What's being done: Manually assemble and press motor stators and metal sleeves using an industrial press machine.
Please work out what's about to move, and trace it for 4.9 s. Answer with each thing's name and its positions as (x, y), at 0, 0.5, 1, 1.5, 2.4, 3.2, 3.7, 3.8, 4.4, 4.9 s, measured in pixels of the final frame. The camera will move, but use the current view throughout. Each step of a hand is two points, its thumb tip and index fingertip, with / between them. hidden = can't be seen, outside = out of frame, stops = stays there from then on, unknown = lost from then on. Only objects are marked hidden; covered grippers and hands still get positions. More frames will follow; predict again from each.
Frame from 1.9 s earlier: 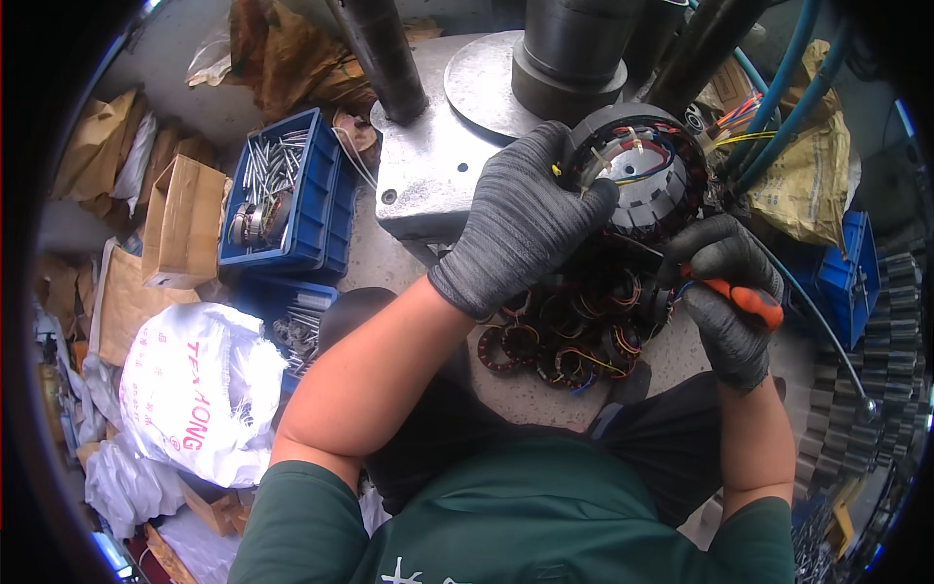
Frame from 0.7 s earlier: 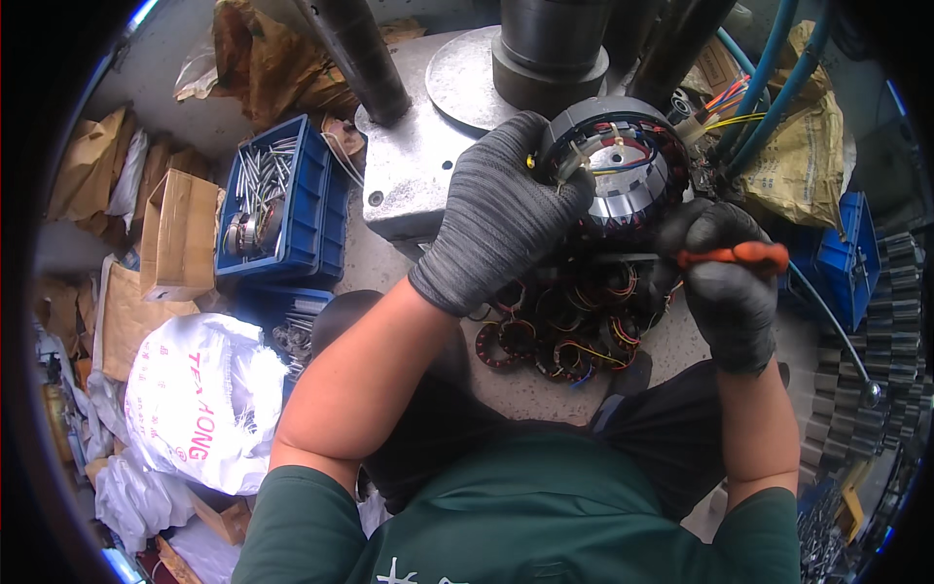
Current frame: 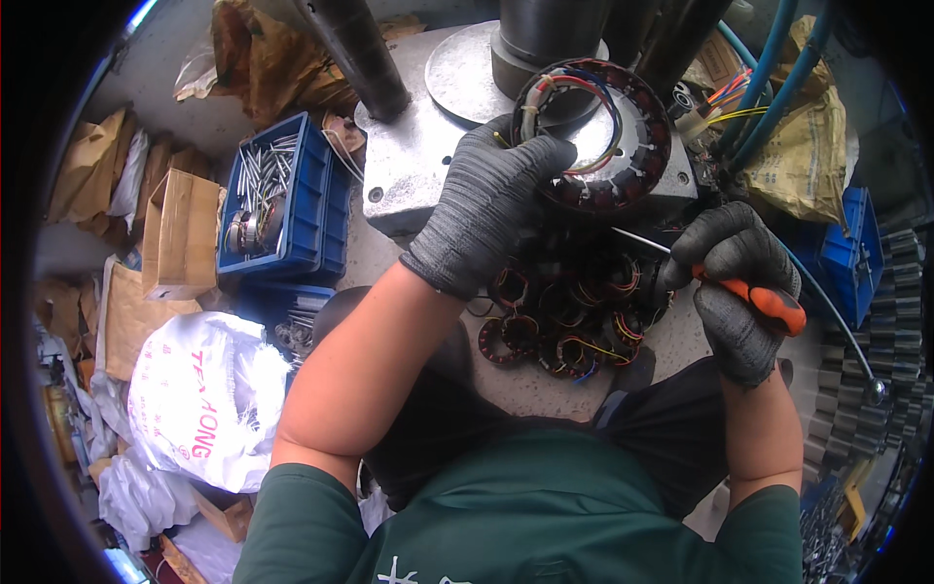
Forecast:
motor stator with colored wires: (591, 137) (591, 135) (596, 136) (593, 139) (598, 143) (581, 131) (573, 122) (568, 119) (558, 111) (548, 109)
orange-handled screwdriver: (737, 288) (736, 252) (747, 253) (741, 233) (744, 262) (736, 339) (622, 262) (622, 235) (680, 164) (699, 170)
left hand: (566, 150)/(565, 146) (560, 203)/(560, 169) (562, 215)/(565, 173) (557, 216)/(566, 179) (569, 191)/(566, 170) (556, 149)/(562, 165) (539, 143)/(541, 152) (537, 141)/(537, 152) (526, 127)/(539, 144) (512, 137)/(524, 142)
right hand: (700, 308)/(711, 268) (729, 280)/(730, 230) (751, 282)/(743, 224) (741, 257)/(734, 212) (740, 289)/(738, 239) (684, 303)/(701, 296) (608, 274)/(602, 251) (602, 253)/(599, 231) (654, 168)/(654, 164) (690, 160)/(682, 155)

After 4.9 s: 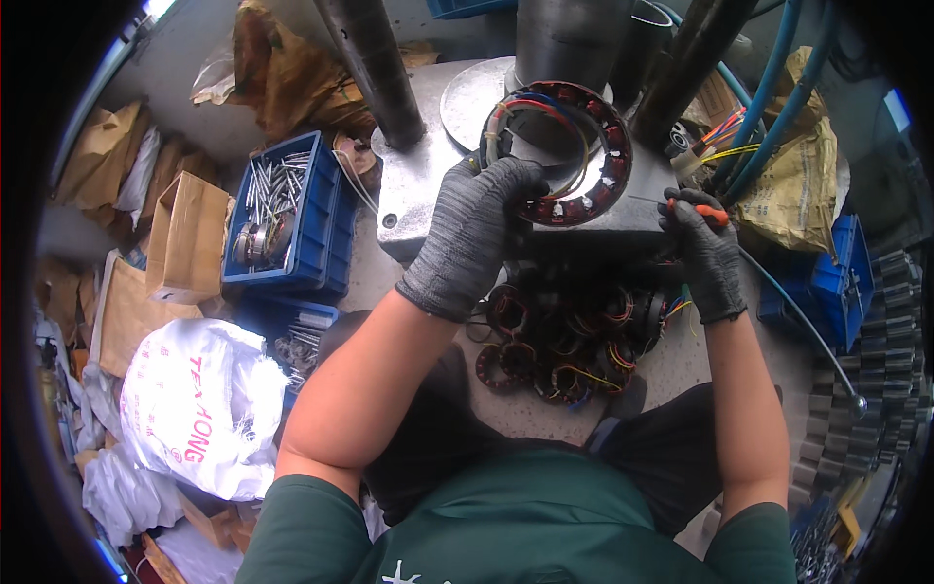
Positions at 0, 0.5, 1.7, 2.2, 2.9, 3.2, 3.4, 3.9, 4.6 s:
motor stator with colored wires: (558, 153) (562, 158) (641, 210) (647, 222) (636, 230) (634, 229) (634, 228) (597, 182) (605, 186)
orange-handled screwdriver: (692, 209) (643, 241) (714, 245) (718, 253) (718, 238) (717, 242) (717, 243) (730, 253) (706, 279)
left hand: (524, 178)/(535, 182) (529, 175)/(541, 181) (628, 238)/(586, 134) (620, 223)/(603, 160) (600, 215)/(595, 184) (623, 231)/(599, 176) (622, 238)/(598, 178) (566, 194)/(561, 179) (587, 196)/(566, 176)
right hand: (684, 200)/(677, 194) (636, 264)/(621, 237) (672, 257)/(662, 216) (679, 269)/(672, 200) (682, 249)/(675, 190) (675, 255)/(682, 188) (675, 252)/(688, 185) (761, 210)/(713, 195) (685, 283)/(693, 253)

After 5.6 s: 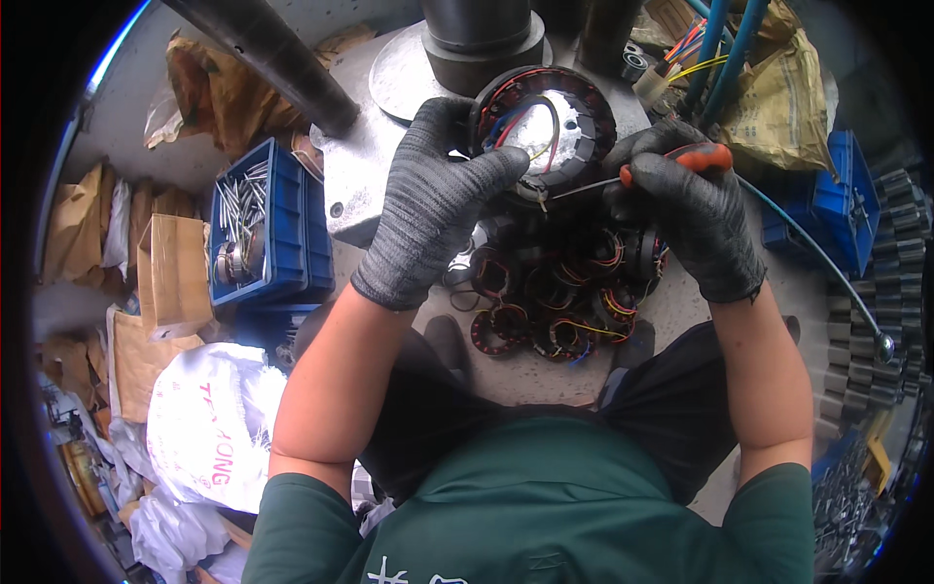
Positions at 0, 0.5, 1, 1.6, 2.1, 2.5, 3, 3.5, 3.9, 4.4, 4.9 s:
motor stator with colored wires: (541, 136) (539, 133) (543, 141) (543, 143) (539, 125) (525, 134) (509, 153) (531, 132) (534, 126) (537, 127) (541, 124)
orange-handled screwdriver: (657, 169) (665, 167) (667, 182) (678, 199) (671, 183) (605, 200) (566, 224) (570, 220) (572, 213) (571, 206) (584, 208)
left hand: (525, 157)/(494, 116) (516, 156)/(487, 113) (519, 153)/(492, 116) (518, 152)/(493, 116) (512, 163)/(478, 113) (501, 168)/(475, 111) (505, 197)/(460, 98) (507, 171)/(483, 103) (518, 161)/(487, 116) (526, 155)/(492, 111) (528, 152)/(490, 111)
right hand: (644, 159)/(632, 162) (650, 147)/(642, 155) (646, 169)/(640, 179) (642, 187)/(646, 189) (639, 185)/(651, 162) (587, 212)/(591, 180) (553, 230)/(549, 198) (550, 216)/(538, 178) (560, 218)/(555, 180) (558, 212)/(554, 169) (561, 218)/(569, 199)

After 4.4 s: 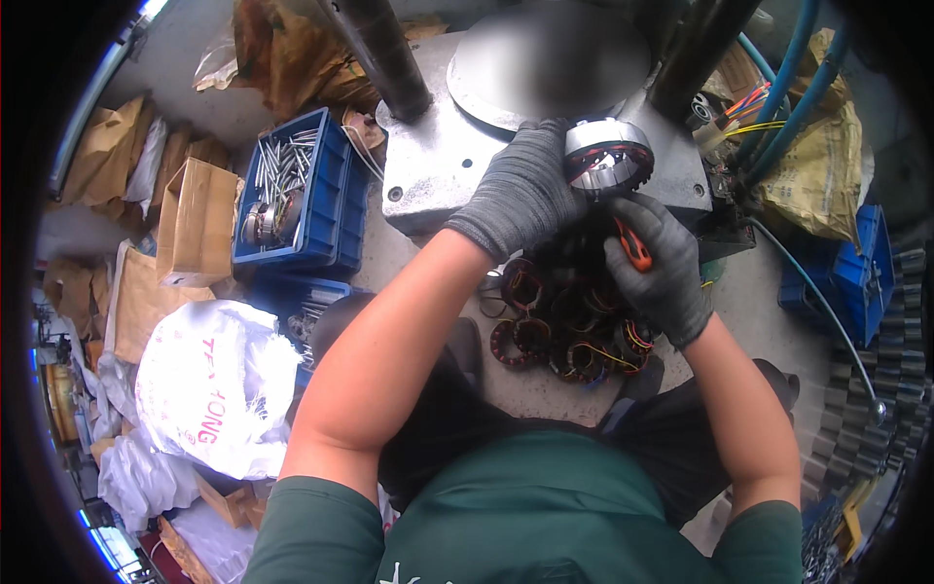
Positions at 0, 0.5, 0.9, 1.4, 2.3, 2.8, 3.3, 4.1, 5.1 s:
motor stator with colored wires: (606, 159) (610, 157) (617, 160) (594, 123) (646, 192) (692, 177) outside outside outside
orange-handled screwdriver: (629, 241) (642, 245) (712, 227) (719, 183) (639, 145) stops
left hand: (592, 184)/(566, 134) (594, 182)/(563, 134) (591, 159)/(567, 123) (562, 137)/(557, 112) (629, 212)/(575, 96) (644, 246)/(653, 191) outside outside (341, 281)/(330, 265)
right hand: (613, 244)/(618, 203) (615, 250)/(625, 234) (699, 221)/(692, 232) (706, 187)/(713, 172) (670, 220)/(700, 142) (734, 167)/(706, 144) (732, 215)/(735, 190) (662, 305)/(624, 252) (706, 305)/(698, 289)

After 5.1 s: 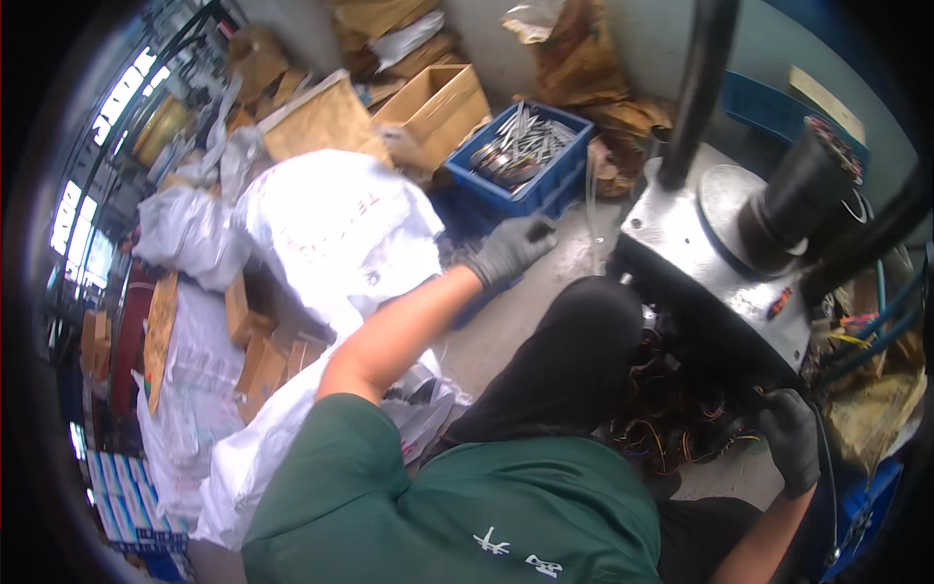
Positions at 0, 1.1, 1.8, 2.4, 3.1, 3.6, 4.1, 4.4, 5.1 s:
gray checkered wrapping sheet: hidden (403, 347) (515, 330) (497, 329) (511, 327) (508, 321) (551, 280) (564, 247) (558, 260)
metal sleeve: hidden (405, 350) (516, 335) (503, 335) (504, 356) (519, 307) (548, 297) (561, 268) (548, 268)
gray checkered wrapping sheet: hidden hidden (370, 359) (370, 359) (370, 359) (370, 359) (370, 359) (370, 359) (409, 373)
left hand: (556, 245)/(552, 229) (407, 325)/(411, 311) (498, 317)/(497, 314) (520, 311)/(518, 327) (507, 334)/(512, 329) (504, 347)/(527, 332) (551, 280)/(547, 267) (561, 235)/(561, 225) (446, 363)/(456, 338)
right hand: (765, 421)/(767, 408) (750, 412)/(748, 389) (749, 428)/(753, 406) (739, 440)/(735, 425) (752, 444)/(749, 433) (748, 453)/(746, 441) (749, 450)/(746, 437) (749, 447)/(747, 434) (572, 245)/(564, 230)

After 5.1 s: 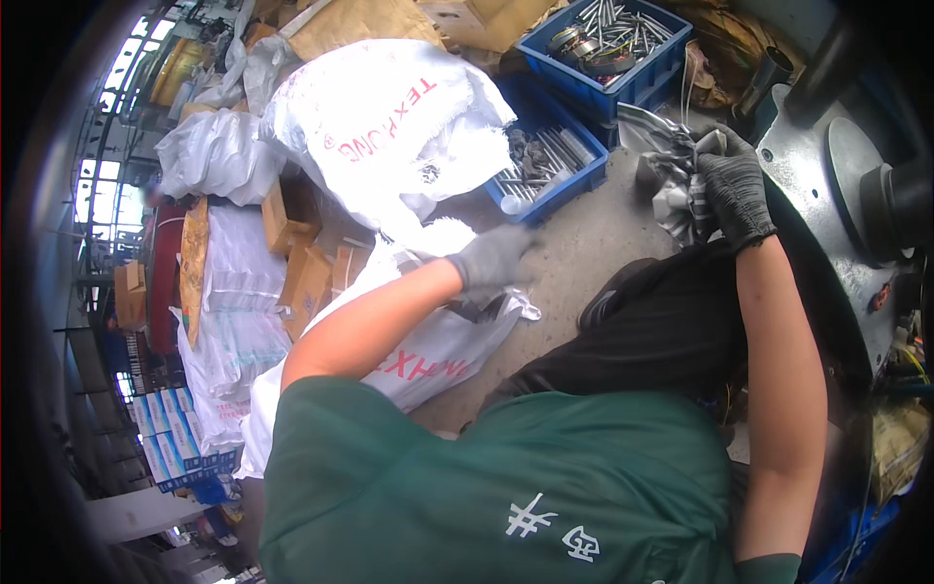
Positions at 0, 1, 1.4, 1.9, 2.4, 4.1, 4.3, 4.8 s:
gray checkered wrapping sheet: (671, 172) (682, 174) (668, 180) (671, 185) (673, 185) (671, 206) (690, 198) (683, 187)
gray checkered wrapping sheet: (482, 296) (582, 250) (579, 241) (588, 255) hidden (630, 118) (647, 129) (654, 108)
metal sleeve: hidden (576, 261) (577, 251) (579, 245) (590, 243) hidden (639, 206) (639, 206)
metal sleeve in checkered wrapping: hidden (463, 280) (463, 280) (463, 280) (463, 280) (463, 280) (483, 290) (511, 277)
left hand: (523, 280)/(535, 249) (574, 218)/(578, 212) (605, 255)/(577, 232) (614, 260)/(604, 251) (598, 268)/(599, 256) (655, 195)/(656, 158) (520, 305)/(518, 282) (517, 246)/(526, 234)
right hand: (689, 158)/(681, 137) (700, 130)/(709, 119) (682, 133)/(683, 126) (683, 143)/(679, 144) (688, 150)/(687, 143) (672, 138)/(670, 130) (702, 137)/(694, 126) (702, 131)/(697, 121)

